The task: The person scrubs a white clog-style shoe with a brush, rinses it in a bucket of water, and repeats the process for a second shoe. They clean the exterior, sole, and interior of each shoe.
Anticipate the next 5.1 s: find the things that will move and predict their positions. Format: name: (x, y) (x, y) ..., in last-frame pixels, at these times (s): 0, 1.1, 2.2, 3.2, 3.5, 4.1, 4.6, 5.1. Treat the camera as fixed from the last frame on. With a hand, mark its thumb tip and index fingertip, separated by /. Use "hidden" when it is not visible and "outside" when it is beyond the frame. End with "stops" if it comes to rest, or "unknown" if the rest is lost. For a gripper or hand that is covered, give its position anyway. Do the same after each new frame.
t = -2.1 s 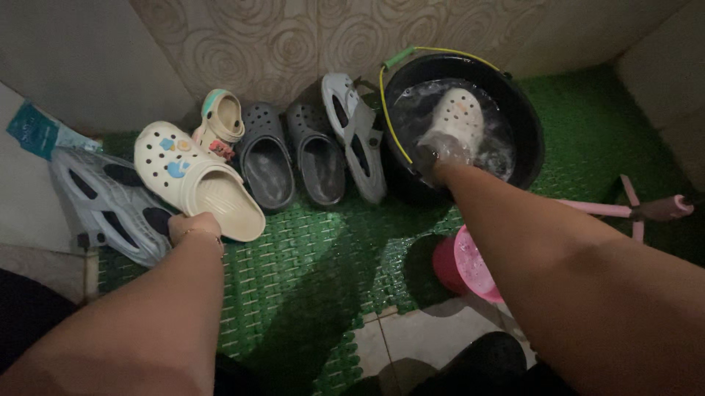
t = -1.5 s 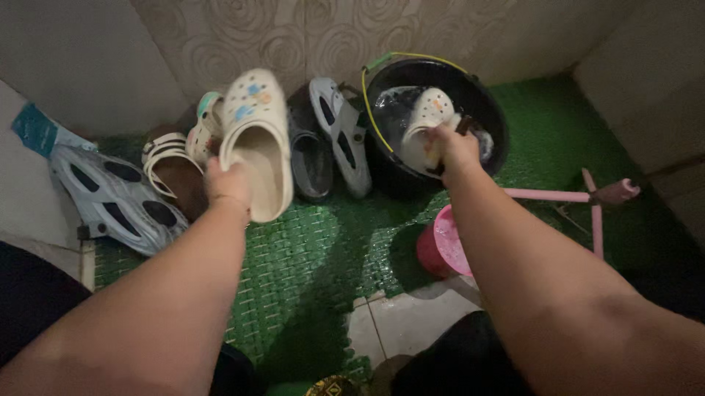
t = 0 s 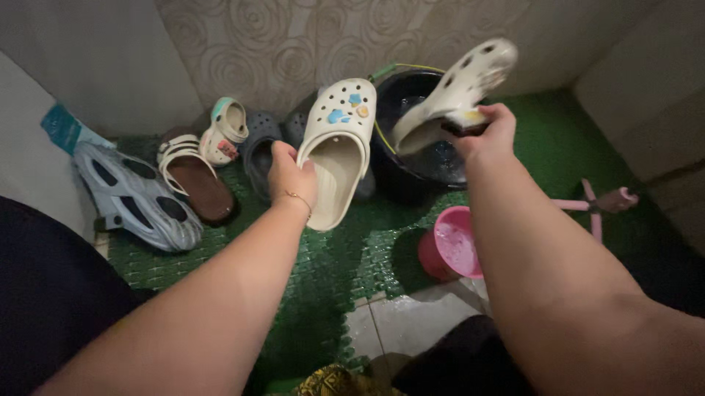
white clog with blue charms: (336, 148) (382, 152) (342, 153) (367, 180) (373, 196) (351, 215) (345, 173) (333, 168)
white clog with orange charms: (455, 97) (450, 136) (437, 137) (448, 96) (412, 98) (427, 53) (451, 123) (439, 134)
dark scrub brush: (468, 129) hidden hidden (496, 92) (465, 91) (481, 27) (493, 133) (471, 238)
left hand: (308, 161)/(293, 154) (342, 114)/(375, 124) (336, 142)/(331, 132) (354, 167)/(359, 166) (364, 156)/(373, 162) (338, 218)/(339, 172) (318, 215)/(325, 156) (320, 183)/(299, 146)
right hand: (487, 106)/(474, 97) (396, 160)/(391, 156) (431, 164)/(448, 163) (463, 112)/(473, 124) (440, 111)/(467, 93) (465, 52)/outside (463, 133)/(496, 137) (472, 205)/(493, 228)

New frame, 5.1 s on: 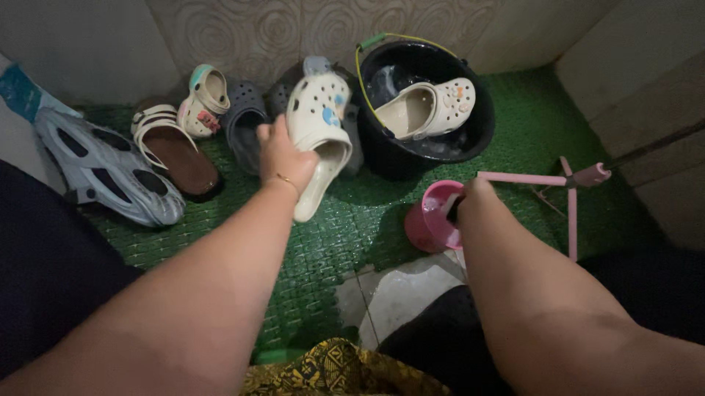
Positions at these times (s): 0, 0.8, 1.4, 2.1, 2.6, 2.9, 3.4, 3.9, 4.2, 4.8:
white clog with blue charms: (319, 137) (321, 218) (316, 215) (311, 189) (307, 187) (306, 154) (289, 95) (290, 89) (297, 85) (302, 83)
white clog with orange charms: (427, 109) (427, 109) (427, 109) (427, 109) (427, 109) (426, 105) (433, 101) (426, 102) (442, 89) (426, 97)
dark scrub brush: (455, 209) hidden hidden (436, 215) stops
left hand: (305, 153)/(284, 114) (306, 198)/(292, 208) (317, 199)/(322, 201) (292, 179)/(305, 179) (292, 175)/(303, 177) (307, 135)/(313, 135) (303, 76)/(304, 82) (302, 65)/(303, 68) (311, 59)/(313, 66) (317, 60)/(320, 66)
right hand: (457, 177)/(476, 200) (436, 202)/(456, 218) (438, 202)/(455, 215) (448, 198)/(463, 204) (478, 156)/(495, 157) (434, 114)/(460, 110) (397, 119)/(416, 117) (436, 114)/(458, 115) (455, 92)/(473, 81) (435, 88)/(442, 71)

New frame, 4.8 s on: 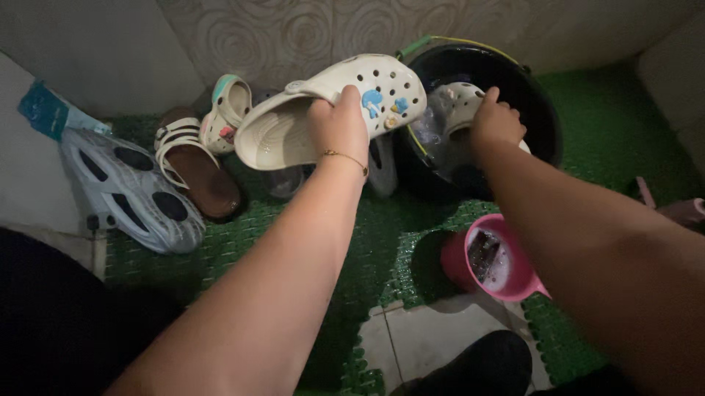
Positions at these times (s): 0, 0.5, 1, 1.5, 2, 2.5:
white clog with blue charms: (331, 111) (328, 113) (331, 110) (341, 104) (330, 107) (376, 112)
white clog with orange charms: (468, 116) (477, 138) (493, 77) (456, 129) (486, 94) (570, 1)
left hand: (350, 88)/(352, 92) (349, 89)/(352, 89) (354, 87)/(356, 87) (359, 86)/(363, 83) (349, 82)/(352, 85) (356, 93)/(368, 84)
right hand: (481, 110)/(491, 91) (486, 134)/(495, 130) (486, 115)/(500, 97) (444, 170)/(446, 159) (480, 141)/(481, 127) (545, 56)/(566, 23)

